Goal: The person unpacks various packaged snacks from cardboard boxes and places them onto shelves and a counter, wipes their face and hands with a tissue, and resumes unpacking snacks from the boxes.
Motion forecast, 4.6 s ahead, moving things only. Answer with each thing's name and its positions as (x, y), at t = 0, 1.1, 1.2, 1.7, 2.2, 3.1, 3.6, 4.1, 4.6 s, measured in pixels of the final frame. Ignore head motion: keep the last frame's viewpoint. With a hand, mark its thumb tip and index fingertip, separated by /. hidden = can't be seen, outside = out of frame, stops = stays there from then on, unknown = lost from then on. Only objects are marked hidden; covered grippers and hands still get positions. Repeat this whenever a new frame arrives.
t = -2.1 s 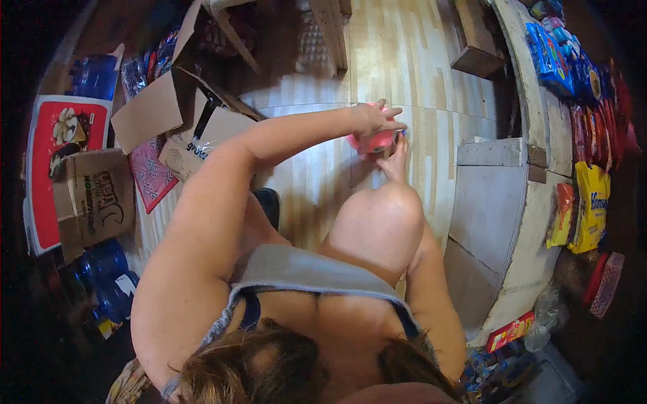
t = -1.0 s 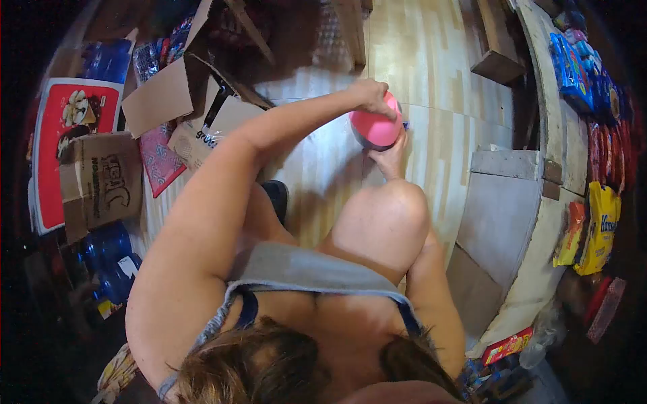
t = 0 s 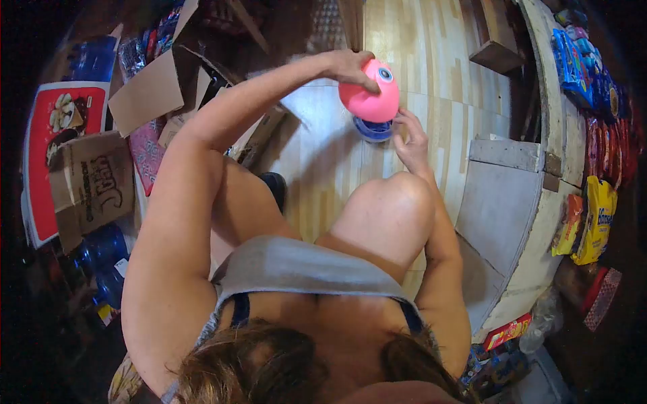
clear candy jar with pink character top: (371, 101) (379, 99) (374, 98) (402, 97) (376, 67) (408, 58) (438, 62) (472, 80) (507, 100)
left hand: (375, 94)/(368, 62) (349, 114)/(380, 61) (340, 114)/(359, 68) (374, 85)/(380, 90) (356, 41)/(376, 61) (368, 18)/(382, 30) (410, 85)/(415, 17) (411, 107)/(443, 67) (344, 104)/(361, 84)
right hand: (393, 133)/(398, 113) (384, 122)/(382, 84) (381, 124)/(362, 92) (417, 110)/(432, 85) (385, 98)/(403, 40) (465, 108)/(472, 65) (490, 82)/(461, 59) (482, 83)/(503, 80) (493, 94)/(510, 84)

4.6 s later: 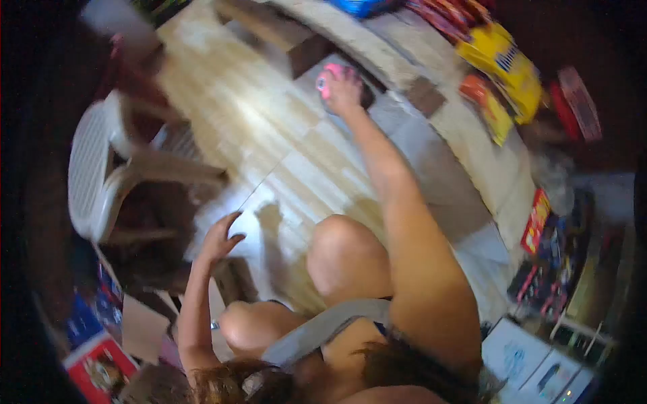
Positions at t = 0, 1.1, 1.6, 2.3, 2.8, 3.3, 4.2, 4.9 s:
clear candy jar with pink character top: (337, 87) (361, 85) stops
clear plastic bag bundle: (553, 180) (545, 166) (543, 166) (547, 172) (143, 239) (74, 172) (67, 200) (69, 192)
left hand: (243, 238)/(238, 212) (256, 226)/(259, 196) (259, 230)/(260, 200) (369, 244)/(386, 171) (175, 291)/(150, 226) (73, 187)/(79, 184) (105, 212)/(79, 190) (269, 179)/(270, 130)
right hand: (326, 93)/(327, 69) (532, 177)/(546, 165) (532, 167)/(539, 147) (546, 164)/(569, 140) (154, 255)/(129, 183) (443, 179)/(445, 160) (544, 104)/(582, 126) (461, 106)/(483, 76)

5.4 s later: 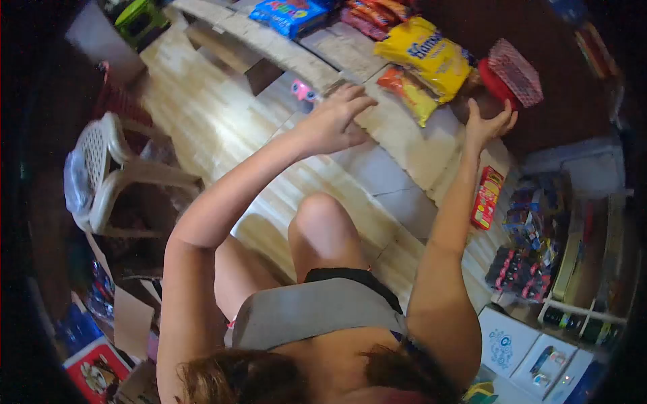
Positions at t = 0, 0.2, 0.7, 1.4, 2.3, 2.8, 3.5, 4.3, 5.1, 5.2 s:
small pink plastic basket: (517, 73) (517, 73) (519, 77) (557, 130) (492, 339) (458, 380) (466, 385) hidden hidden hidden
clear jar with red lid: (488, 91) (488, 91) (487, 102) (523, 147) (519, 141) stops
small red and yellow snack box: (487, 198) (487, 198) (487, 198) (487, 198) (488, 201) (488, 202) (461, 170) hidden hidden hidden
cardboard box with black tape: (174, 303) (174, 303) (174, 303) (174, 303) (174, 303) (174, 303) (174, 303) (174, 303) (169, 318) (167, 323)
left hand: (363, 141)/(378, 101) (469, 108)/(458, 69) (499, 90)/(493, 64) (536, 154)/(535, 122) unknown
right hand: (471, 98)/(511, 100) (515, 99)/(527, 125) (523, 96)/(522, 89) (564, 149)/(554, 139) unknown

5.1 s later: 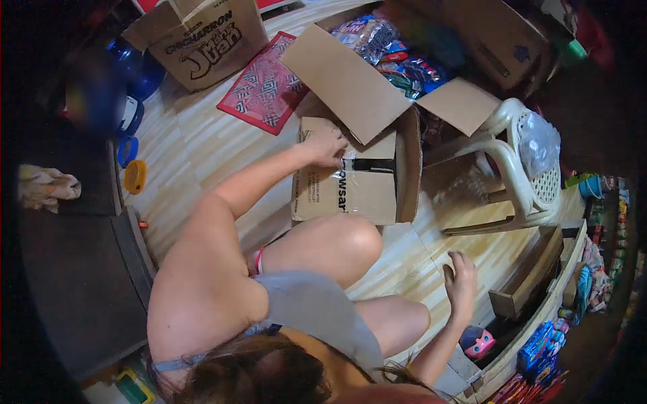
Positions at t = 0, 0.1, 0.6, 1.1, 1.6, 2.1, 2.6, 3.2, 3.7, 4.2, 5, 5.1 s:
cardboard box with black tape: (352, 172) (350, 169) (376, 157) (582, 162) (582, 162) hidden hidden hidden hidden hidden hidden hidden
left hand: (338, 162)/(342, 146) (339, 171)/(345, 146) (364, 158)/(374, 148) (488, 215)/(514, 218) unknown
right hand: (448, 268)/(453, 254) (437, 247)/(439, 233) (416, 193)/(416, 186) (506, 264)/(503, 257) unknown

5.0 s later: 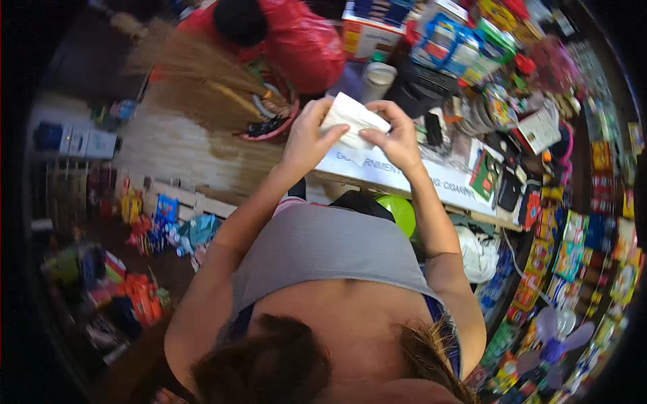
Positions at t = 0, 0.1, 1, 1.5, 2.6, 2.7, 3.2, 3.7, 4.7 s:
folded stack of white tissues: (354, 121) (317, 121) (208, 109) (241, 106) (232, 148) (234, 146) (248, 129) (271, 116) (448, 201)
single white tissue: hidden hidden hidden hidden hidden hidden (255, 96) (355, 137) (486, 213)
left hand: (341, 127)/(334, 109) (304, 117)/(293, 110) (200, 122)/(183, 110) (226, 113)/(210, 94) (197, 144)/(192, 118) (196, 140)/(192, 112) (236, 133)/(213, 96) (248, 111)/(229, 78) (447, 193)/(466, 165)
right hand: (366, 133)/(371, 109) (327, 126)/(330, 101) (223, 124)/(221, 131) (236, 105)/(241, 96) (238, 150)/(231, 139) (244, 150)/(236, 139) (271, 98)/(256, 89) (296, 134)/(280, 117) (489, 223)/(491, 206)

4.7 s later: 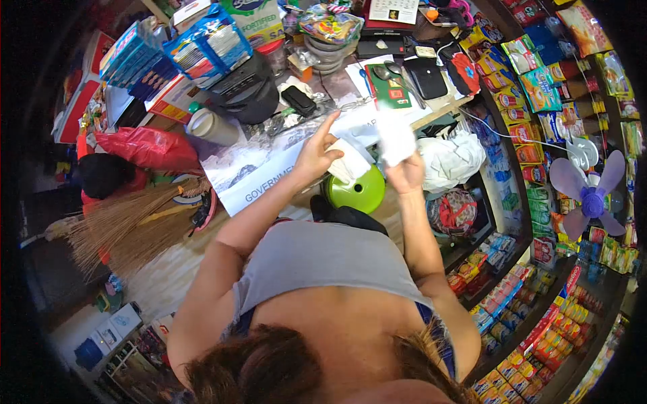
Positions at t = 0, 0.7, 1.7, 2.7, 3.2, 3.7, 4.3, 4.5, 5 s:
folded stack of white tissues: (349, 162) (327, 147) hidden hidden hidden hidden hidden hidden hidden
single white tissue: (396, 138) (357, 140) (118, 365) (98, 384) (90, 367) (80, 354) (64, 335) (69, 326) (92, 310)
left hand: (342, 155)/(335, 113) (345, 120)/(355, 104) (123, 374)/(119, 373) (128, 403)/(122, 401) (104, 381)/(101, 380) (88, 367)/(86, 367) (70, 340)/(67, 339) (72, 328)/(70, 327) (91, 310)/(91, 310)
right hand: (407, 145)/(396, 125) (352, 152)/(343, 144) (106, 349)/(105, 347) (104, 382)/(112, 387) (90, 369)/(97, 375) (81, 357)/(84, 360) (69, 337)/(69, 337) (69, 327)/(69, 327) (85, 300)/(85, 299)

